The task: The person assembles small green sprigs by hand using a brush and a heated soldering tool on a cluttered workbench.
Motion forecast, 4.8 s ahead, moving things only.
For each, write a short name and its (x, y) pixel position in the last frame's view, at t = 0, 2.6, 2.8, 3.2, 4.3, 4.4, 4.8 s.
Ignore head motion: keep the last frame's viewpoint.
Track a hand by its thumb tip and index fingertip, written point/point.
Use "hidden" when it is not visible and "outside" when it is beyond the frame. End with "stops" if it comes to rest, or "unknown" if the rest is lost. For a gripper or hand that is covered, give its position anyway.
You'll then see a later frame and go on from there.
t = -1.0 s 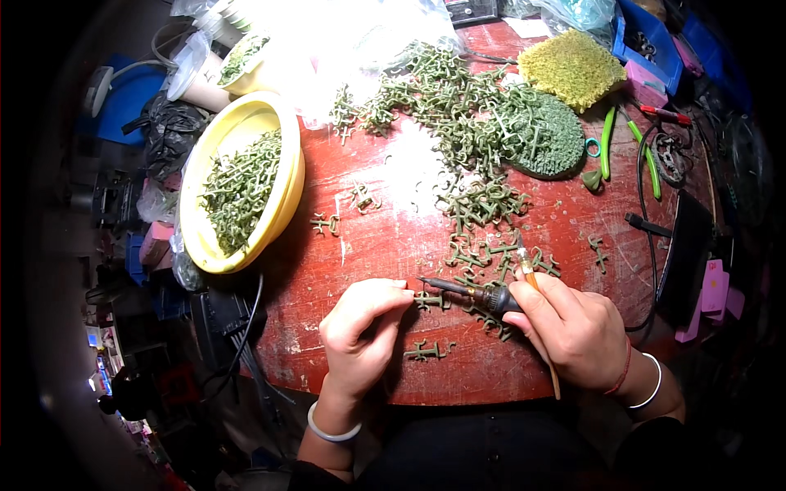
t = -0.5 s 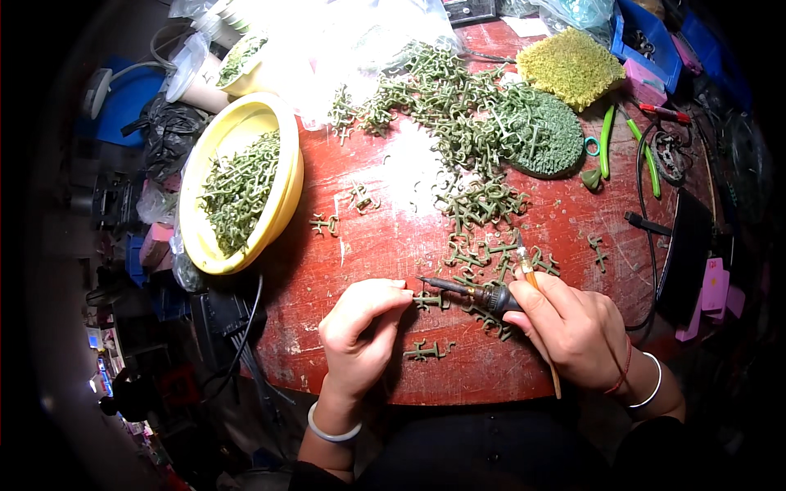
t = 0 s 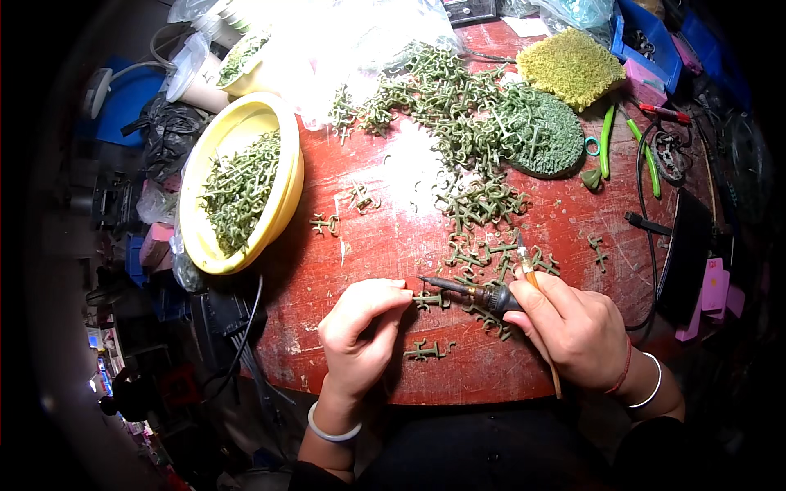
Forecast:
wooden-handled brush tool: (540, 317) (540, 317) (540, 317) (541, 317) (557, 322) stops

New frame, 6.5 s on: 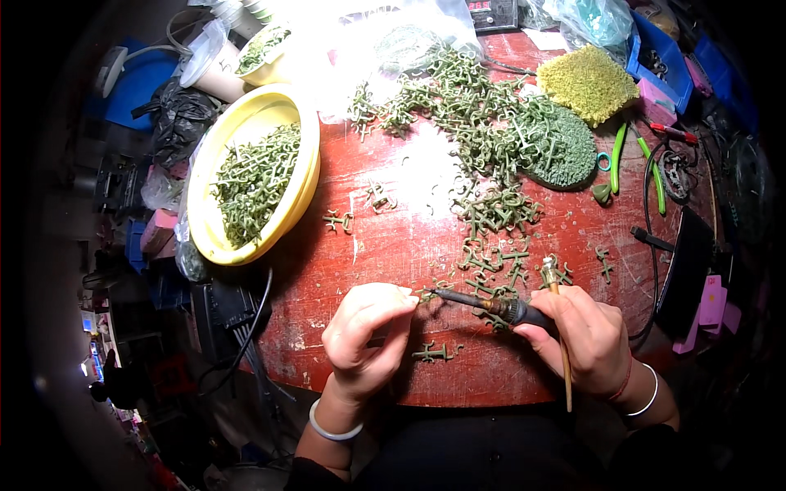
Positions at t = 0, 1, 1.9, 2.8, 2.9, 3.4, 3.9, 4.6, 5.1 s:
black soldering iron: (512, 311) (692, 221) hidden (684, 212) stops
wooden-handled brush tool: (562, 331) (700, 259) (669, 285) (595, 325) (593, 326) (589, 329) (587, 332) (600, 326) (597, 334)
small green sprig: hidden (420, 300) (488, 244) (483, 249) stops
right hand: (521, 333)/(537, 298) (694, 230)/(692, 216) (668, 231)/(669, 224) (572, 348)/(560, 264) (564, 347)/(556, 268) (556, 351)/(551, 280) (551, 359)/(548, 285) (563, 302)/(558, 281) (552, 313)/(548, 294)

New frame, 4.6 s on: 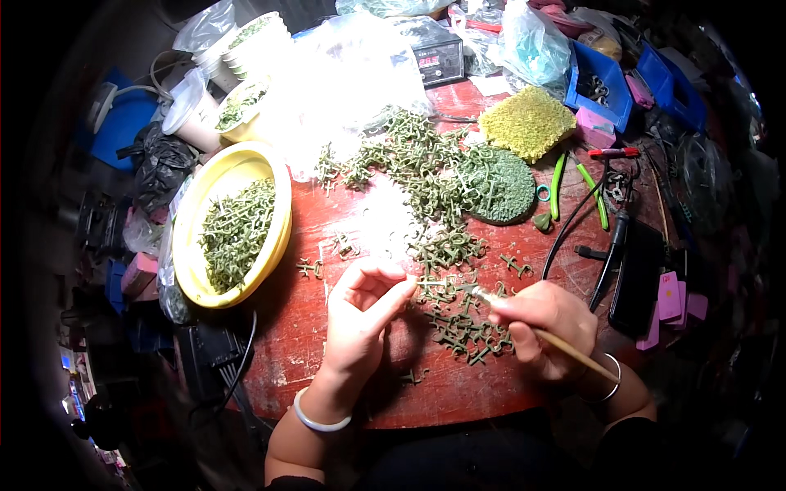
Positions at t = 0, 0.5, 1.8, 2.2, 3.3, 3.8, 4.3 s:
wooden-handled brush tool: (543, 334) (542, 341) (535, 348) (519, 356) (547, 333) stops
small green sprig: (432, 284) (431, 284) (442, 292) (443, 294) (209, 230) hidden hidden
left hand: (409, 289)/(396, 276) (409, 291)/(394, 276) (422, 301)/(410, 284) (421, 308)/(413, 290) (200, 241)/(188, 242) (202, 240)/(194, 240) (258, 259)/(249, 252)
right hand: (507, 319)/(498, 302) (500, 330)/(492, 314) (498, 331)/(490, 316) (489, 337)/(479, 324) (514, 316)/(508, 297) (509, 311)/(507, 293) (508, 312)/(506, 294)

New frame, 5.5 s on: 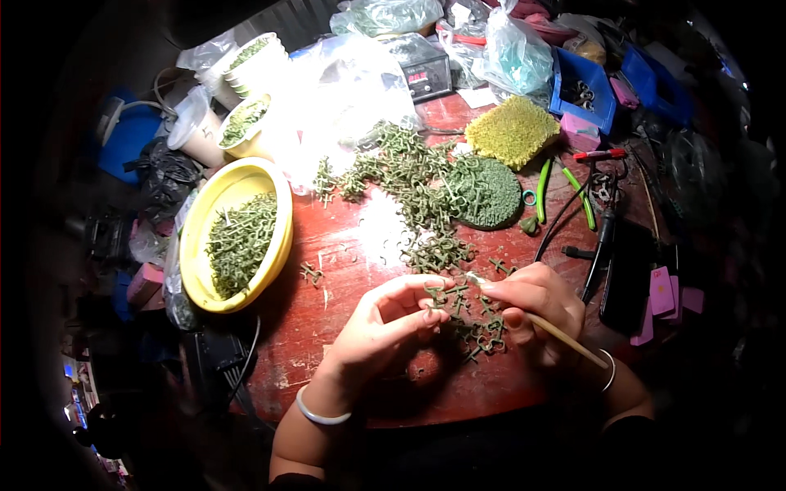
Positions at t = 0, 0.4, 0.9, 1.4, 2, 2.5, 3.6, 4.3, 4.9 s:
wooden-handled brush tool: (537, 319) (534, 328) (520, 341) (524, 343) (522, 351) (527, 339) (522, 341) (523, 340) (518, 336)
small green sprig: (440, 297) (436, 296) (433, 294) (435, 295) (440, 298) (443, 295) (375, 331) stops
left hand: (439, 313)/(447, 279) (436, 315)/(442, 275) (432, 310)/(441, 281) (430, 308)/(440, 284) (431, 311)/(436, 289) (437, 317)/(432, 295) (359, 334)/(352, 318) (381, 311)/(386, 290) (386, 357)/(391, 348)
right hand: (496, 310)/(491, 286) (492, 315)/(483, 298) (484, 324)/(478, 309) (485, 328)/(479, 314) (485, 335)/(476, 323) (488, 322)/(483, 306) (485, 328)/(478, 316) (486, 323)/(481, 309) (484, 321)/(476, 308)

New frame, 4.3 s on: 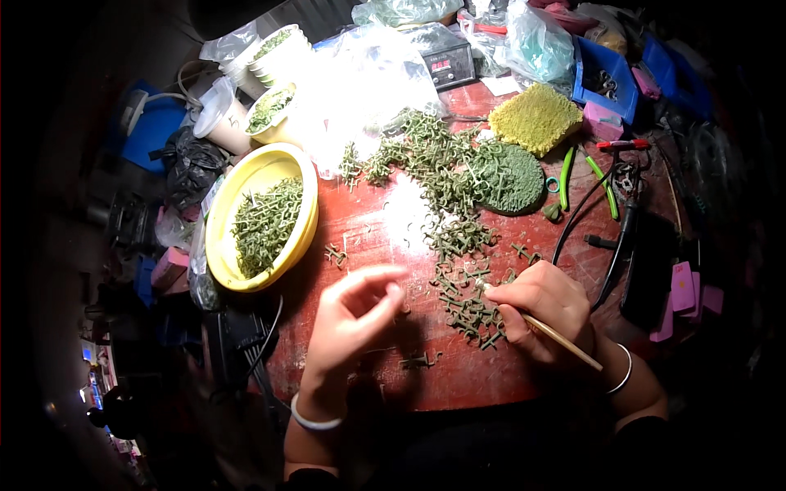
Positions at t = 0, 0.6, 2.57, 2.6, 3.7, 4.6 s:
black soldering iron: (630, 212) (630, 212) (630, 212) (630, 212) (632, 221) (577, 226)
wooden-handled brush tool: (539, 325) (535, 321) (534, 330) (534, 330) (639, 261) (599, 262)
left hand: (401, 294)/(405, 273) (404, 341)/(409, 331) (387, 326)/(381, 312) (382, 324)/(376, 312) (376, 338)/(376, 328) (380, 344)/(382, 333)
right hand: (503, 307)/(498, 292) (501, 305)/(494, 292) (497, 312)/(493, 298) (497, 312)/(493, 298) (620, 227)/(639, 228) (584, 242)/(588, 231)

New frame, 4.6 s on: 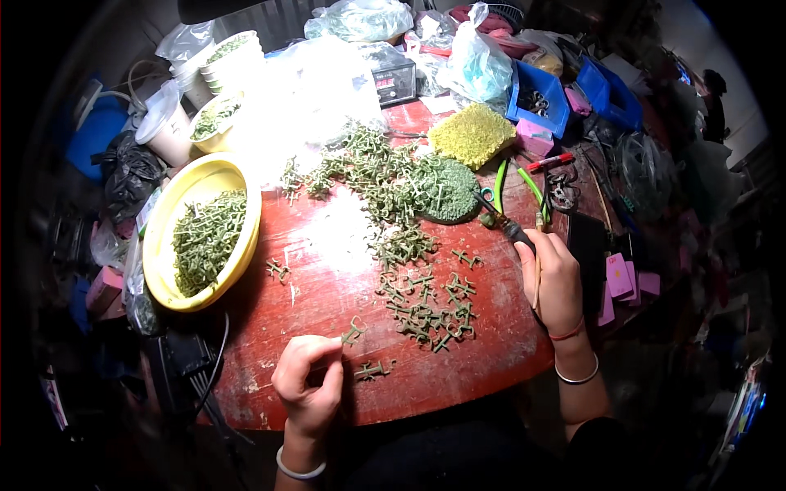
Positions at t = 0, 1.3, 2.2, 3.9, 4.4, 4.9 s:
black soldering iron: (513, 231) (463, 272) (421, 317) (417, 322) stops
wooden-handled brush tool: (538, 261) (517, 287) (469, 320) (462, 324) stops
small green sprig: (351, 333) (372, 343) stops
left hand: (331, 359)/(335, 346) (346, 359)/(352, 348) stops
right hand: (521, 244)/(525, 234) (481, 288)/(493, 268) (441, 331)/(444, 310) (436, 339)/(438, 315) stops

